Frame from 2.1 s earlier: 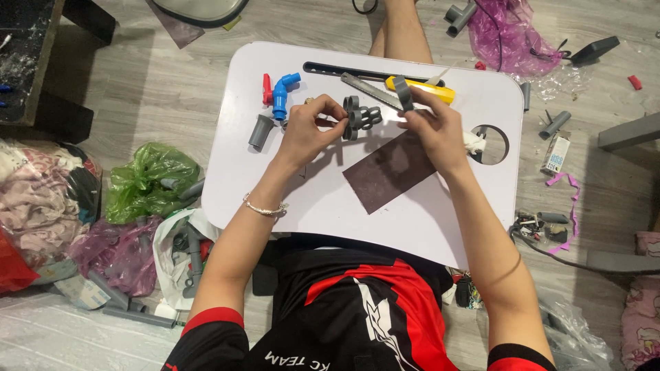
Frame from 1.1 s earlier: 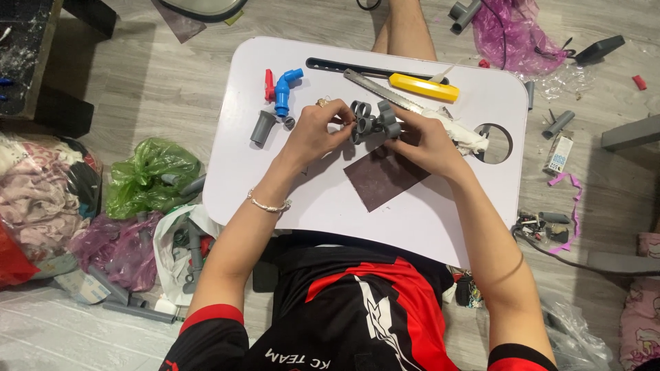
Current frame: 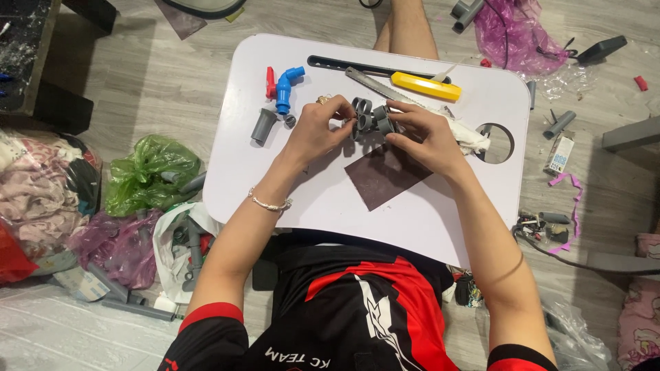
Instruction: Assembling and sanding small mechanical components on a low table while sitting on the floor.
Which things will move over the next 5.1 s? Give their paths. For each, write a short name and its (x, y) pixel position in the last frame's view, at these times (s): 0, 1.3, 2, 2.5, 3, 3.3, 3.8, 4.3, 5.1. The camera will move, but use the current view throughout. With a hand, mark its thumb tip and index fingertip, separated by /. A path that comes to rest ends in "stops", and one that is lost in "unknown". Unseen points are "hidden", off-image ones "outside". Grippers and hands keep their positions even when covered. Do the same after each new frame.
left hand: (354, 121)/(351, 116) (353, 119)/(355, 111) (353, 117)/(355, 113) (355, 117)/(355, 111) (355, 115)/(355, 109) (354, 113)/(355, 108) (356, 108)/(355, 108) (356, 108)/(356, 107) (351, 108)/(354, 103)

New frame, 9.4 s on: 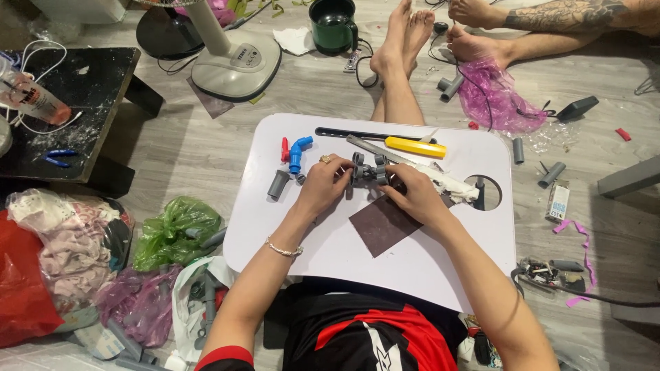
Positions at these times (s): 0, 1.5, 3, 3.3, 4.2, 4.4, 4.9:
large gray pipe-ring cluster: (381, 170) (380, 169) (391, 162) (393, 165) (392, 168) (398, 165) (405, 157)
small gray honeycomb tube cluster: (368, 173) (368, 173) (369, 179) (363, 178) (357, 164) stops
left hand: (351, 172)/(352, 166) (351, 171)/(353, 167) (367, 195)/(369, 167) (369, 193)/(366, 165) (358, 175)/(361, 151) (353, 169)/(358, 149) (362, 171)/(362, 151)
right hand: (383, 187)/(384, 167) (383, 185)/(384, 166) (396, 171)/(399, 151) (396, 168)/(402, 148) (401, 166)/(403, 160) (408, 160)/(407, 158) (422, 159)/(407, 150)

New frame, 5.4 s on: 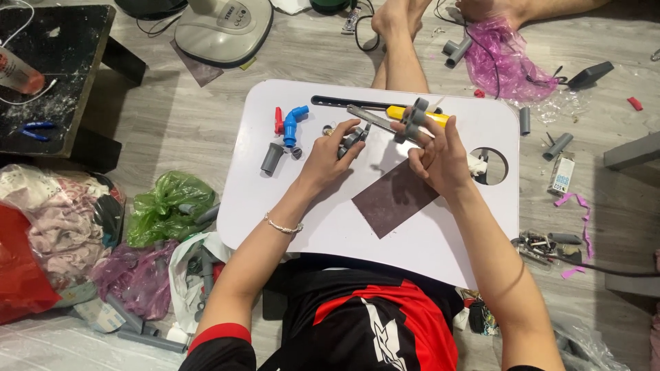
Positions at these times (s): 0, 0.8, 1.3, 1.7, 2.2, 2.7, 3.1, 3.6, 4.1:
large gray pipe-ring cluster: (349, 141) (350, 142) (350, 138) (349, 126) (354, 136) (355, 136) (358, 142) (366, 148) (365, 148)
large gray pipe-ring cluster: (415, 121) (413, 130) (392, 146) (389, 142) (397, 153) (399, 153) (390, 160) (388, 162) (392, 157)
small gray honeycomb tube cluster: (362, 135) (377, 138) stops
left hand: (364, 143)/(360, 122) (361, 141)/(358, 127) (349, 125)/(354, 126) (336, 118)/(351, 125) (347, 130)/(353, 138) (358, 143)/(358, 137) (366, 155)/(363, 143) (371, 159)/(372, 149) (369, 158)/(369, 151)
right hand: (456, 116)/(407, 114) (457, 117)/(398, 120) (377, 164)/(389, 170) (383, 156)/(399, 172) (391, 149)/(396, 140) (385, 158)/(383, 144) (378, 166)/(376, 159) (376, 165)/(375, 163) (379, 159)/(378, 161)

